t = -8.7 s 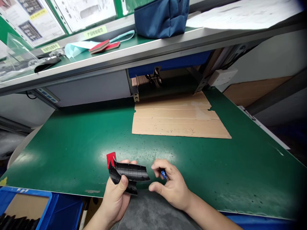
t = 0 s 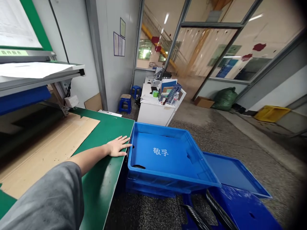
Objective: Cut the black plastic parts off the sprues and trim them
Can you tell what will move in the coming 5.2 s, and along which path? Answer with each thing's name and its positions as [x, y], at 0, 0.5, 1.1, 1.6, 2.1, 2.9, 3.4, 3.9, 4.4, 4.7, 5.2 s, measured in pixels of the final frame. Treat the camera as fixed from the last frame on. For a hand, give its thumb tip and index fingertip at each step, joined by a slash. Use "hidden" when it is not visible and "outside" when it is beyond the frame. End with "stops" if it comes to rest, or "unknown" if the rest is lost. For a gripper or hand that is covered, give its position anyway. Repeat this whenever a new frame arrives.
red sanding pad: hidden hidden hidden hidden hidden hidden hidden outside outside outside [5, 217]
blue craft knife: hidden hidden [165, 168] [144, 180] outside outside stops
black sprue with four parts: hidden hidden [137, 154] [118, 170] [64, 200] hidden hidden hidden outside outside outside
left hand: [126, 155]/[132, 144] outside outside outside unknown

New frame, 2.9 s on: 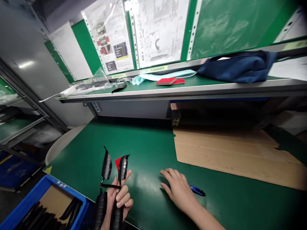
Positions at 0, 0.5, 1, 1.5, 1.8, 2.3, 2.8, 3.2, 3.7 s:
red sanding pad: [118, 163] [119, 164] [170, 172] [178, 178] [171, 184] [187, 170] [181, 172] [187, 175] [190, 208]
black sprue with four parts: [111, 186] [95, 198] [142, 181] [161, 183] [157, 182] [156, 180] [155, 182] [157, 187] [161, 200]
left hand: [118, 176]/[130, 171] [106, 186]/[112, 176] [148, 176]/[156, 182] [167, 182]/[175, 196] [162, 180]/[168, 192] [161, 176]/[160, 195] [160, 178]/[165, 195] [162, 182]/[173, 189] [165, 189]/[150, 192]
right hand: [162, 182]/[159, 174] [119, 169]/[119, 159] [177, 181]/[171, 166] [192, 199]/[175, 183] [186, 195]/[170, 181] [196, 169]/[184, 161] [180, 172]/[174, 166] [181, 179]/[172, 175] [184, 182]/[177, 171]

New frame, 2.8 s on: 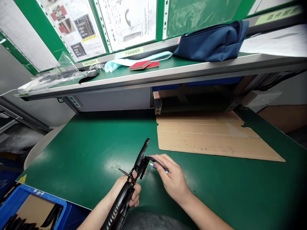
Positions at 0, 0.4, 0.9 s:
red sanding pad: [157, 162] [161, 166] [163, 197]
black sprue with four parts: [131, 177] [133, 181] [135, 195]
left hand: [137, 172]/[141, 189] [138, 176]/[149, 180] [139, 183]/[125, 188]
right hand: [155, 162]/[150, 157] [155, 170]/[147, 167] [159, 172]/[153, 162]

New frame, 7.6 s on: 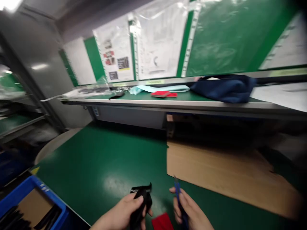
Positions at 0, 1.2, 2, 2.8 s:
blue craft knife: [180, 201] [191, 209] [194, 217] [193, 214]
long curved black plastic parts: [140, 206] outside [155, 229] outside
left hand: [143, 195]/[146, 212] [167, 224]/outside [159, 211]/[159, 206] [160, 213]/[165, 208]
right hand: [183, 196]/[172, 196] [163, 229]/[172, 223] outside/[169, 218] [163, 227]/outside

